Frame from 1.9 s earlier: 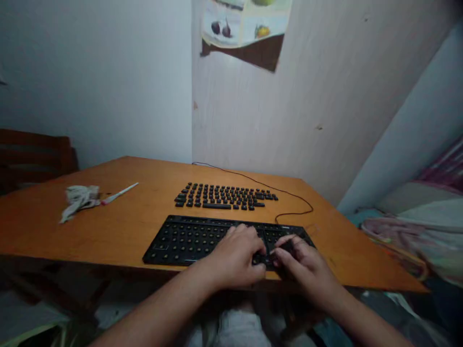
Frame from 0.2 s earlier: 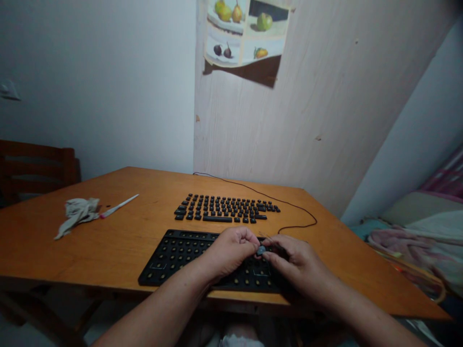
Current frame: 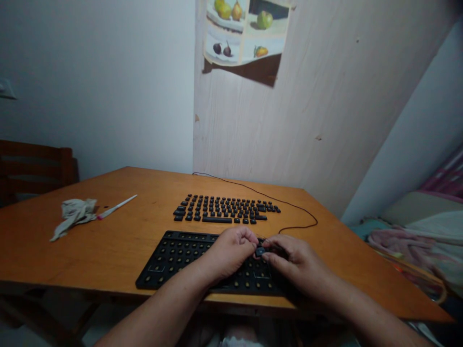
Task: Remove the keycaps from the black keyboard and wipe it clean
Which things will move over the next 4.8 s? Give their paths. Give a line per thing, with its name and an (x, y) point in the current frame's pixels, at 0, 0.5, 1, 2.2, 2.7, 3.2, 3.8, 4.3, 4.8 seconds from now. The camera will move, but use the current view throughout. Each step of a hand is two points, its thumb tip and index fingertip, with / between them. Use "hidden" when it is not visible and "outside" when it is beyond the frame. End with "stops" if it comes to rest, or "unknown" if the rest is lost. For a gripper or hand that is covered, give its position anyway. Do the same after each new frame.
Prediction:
wire keycap puller: (279, 251) (285, 225) (276, 220) (273, 221) (291, 218) (301, 228) (309, 230) (311, 229) (327, 225)
black keycap: (260, 252) (268, 227) (263, 223) stops
left hand: (255, 248)/(257, 246) (241, 242)/(241, 243) (240, 247)/(239, 249) (241, 248)/(241, 248) (241, 248)/(240, 249) (243, 245)/(242, 249) (253, 242)/(249, 244) (261, 248)/(253, 246) (274, 251)/(267, 249)
right hand: (266, 257)/(261, 252) (271, 228)/(271, 226) (266, 227)/(266, 225) (266, 228)/(264, 226) (284, 223)/(284, 225) (294, 234)/(297, 236) (301, 235)/(306, 238) (302, 231)/(306, 236) (328, 218)/(318, 221)

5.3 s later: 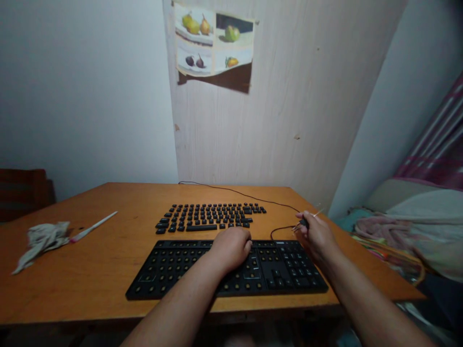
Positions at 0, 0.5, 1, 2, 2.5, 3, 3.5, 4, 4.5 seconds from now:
black keyboard: (228, 267) (228, 267) (228, 267) (226, 259) (226, 255) (220, 253) stops
wire keycap puller: (305, 223) (301, 218) (299, 217) (295, 220) (292, 220) (294, 220) (286, 234) (288, 235) (282, 238)
left hand: (252, 244)/(250, 246) (254, 248)/(250, 245) (250, 242)/(247, 241) stops
right hand: (305, 212)/(297, 216) (297, 218)/(298, 216) (293, 217)/(294, 215) (289, 220)/(289, 220) (287, 220)/(287, 219) (288, 221)/(287, 223) (281, 239)/(278, 239) (278, 238)/(281, 245) (273, 241)/(276, 248)

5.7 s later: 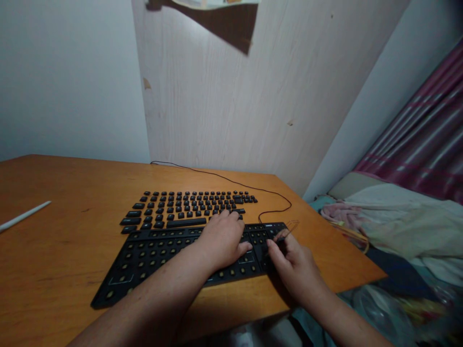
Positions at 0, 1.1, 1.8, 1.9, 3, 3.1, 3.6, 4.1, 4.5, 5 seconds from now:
wire keycap puller: (281, 239) (287, 244) (298, 240) (299, 239) (285, 241) (278, 247) (278, 232) (265, 208) stops
black keycap: (270, 255) (270, 255) (273, 251) (274, 249) (263, 235) (261, 236) (259, 228) (254, 210) stops
left hand: (252, 246)/(241, 235) (270, 271)/(261, 251) (278, 278)/(264, 253) (277, 271)/(266, 251) (259, 244)/(262, 238) (258, 245)/(262, 239) (254, 236)/(255, 227) (232, 214)/(235, 211) (233, 228)/(234, 231) (230, 233)/(232, 235)
right hand: (270, 243)/(272, 246) (276, 245)/(278, 249) (287, 237)/(289, 242) (287, 236)/(289, 241) (274, 240)/(269, 230) (269, 247)/(262, 236) (267, 232)/(262, 226) (256, 213)/(255, 211) (258, 215)/(256, 213) (260, 215)/(257, 213)

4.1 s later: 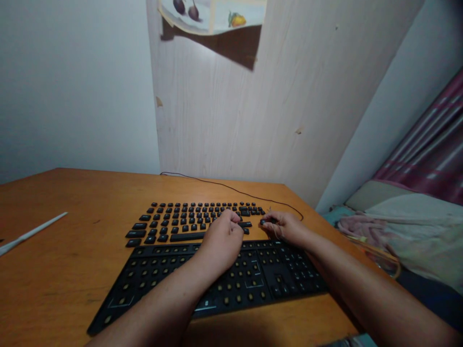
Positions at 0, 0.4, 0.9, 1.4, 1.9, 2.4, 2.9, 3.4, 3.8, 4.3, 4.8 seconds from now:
wire keycap puller: (273, 221) (274, 223) (276, 223) (272, 222) (270, 222) (271, 222) (271, 222) (271, 222) (271, 221) (294, 221) (312, 268)
left hand: (237, 228)/(240, 224) (238, 243)/(240, 247) (235, 249)/(238, 252) stops
right hand: (264, 226)/(263, 224) (266, 228)/(264, 226) (268, 229)/(266, 226) (263, 227)/(260, 224) (261, 227)/(258, 224) (262, 226)/(258, 223) (263, 225)/(259, 222) (263, 226)/(258, 222) (262, 225)/(259, 222) (280, 221)/(282, 222) (295, 265)/(300, 275)

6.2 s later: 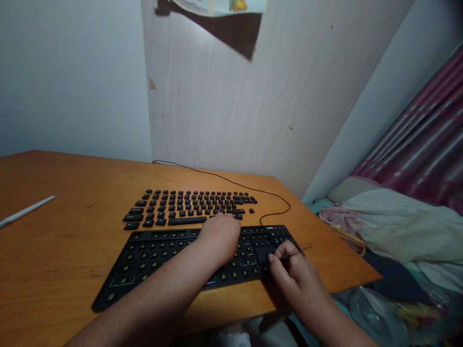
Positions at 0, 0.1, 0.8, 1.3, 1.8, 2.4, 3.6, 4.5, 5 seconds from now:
wire keycap puller: (284, 257) (283, 258) (283, 255) (286, 257) (295, 257) (273, 283) (280, 238) (274, 239) (282, 220)
black keycap: hidden hidden hidden hidden (271, 267) (258, 266) (261, 232) (256, 229) (269, 217)
left hand: (233, 235)/(234, 233) (233, 235)/(234, 233) (234, 236)/(234, 233) (247, 242)/(236, 232) (247, 243)/(236, 232) (247, 244)/(236, 232) (259, 235)/(269, 234) (252, 231)/(255, 227) (247, 224)/(250, 219)
right hand: (271, 257)/(276, 266) (272, 258)/(277, 268) (270, 256)/(274, 262) (271, 256)/(276, 273) (276, 255)/(281, 265) (263, 285)/(255, 271) (267, 234)/(261, 237) (259, 237)/(257, 232) (270, 220)/(268, 218)

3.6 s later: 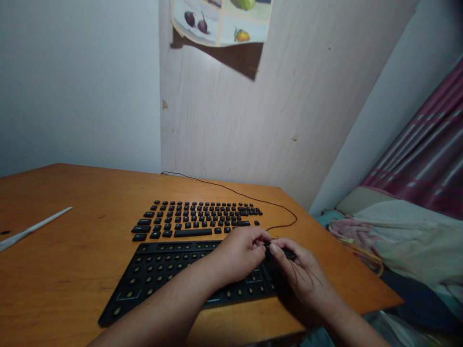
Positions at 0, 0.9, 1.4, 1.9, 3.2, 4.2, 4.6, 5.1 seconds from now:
wire keycap puller: (287, 254) (281, 254) (289, 233) (280, 226) (270, 227) (312, 250) (320, 263) (319, 266)
black keycap: (267, 247) (262, 243) (275, 230) (267, 225) (258, 230) stops
left hand: (266, 250)/(276, 249) (259, 245)/(261, 241) (252, 238)/(256, 232) (245, 230)/(249, 228) (245, 229)/(248, 231) (251, 237)/(253, 240) (251, 239)/(253, 242) (251, 242)/(253, 245)
right hand: (274, 249)/(268, 252) (266, 251)/(263, 246) (276, 233)/(275, 230) (270, 228)/(270, 226) (259, 232)/(264, 233) (300, 246)/(297, 250) (307, 267)/(302, 260) (307, 268)/(303, 261)

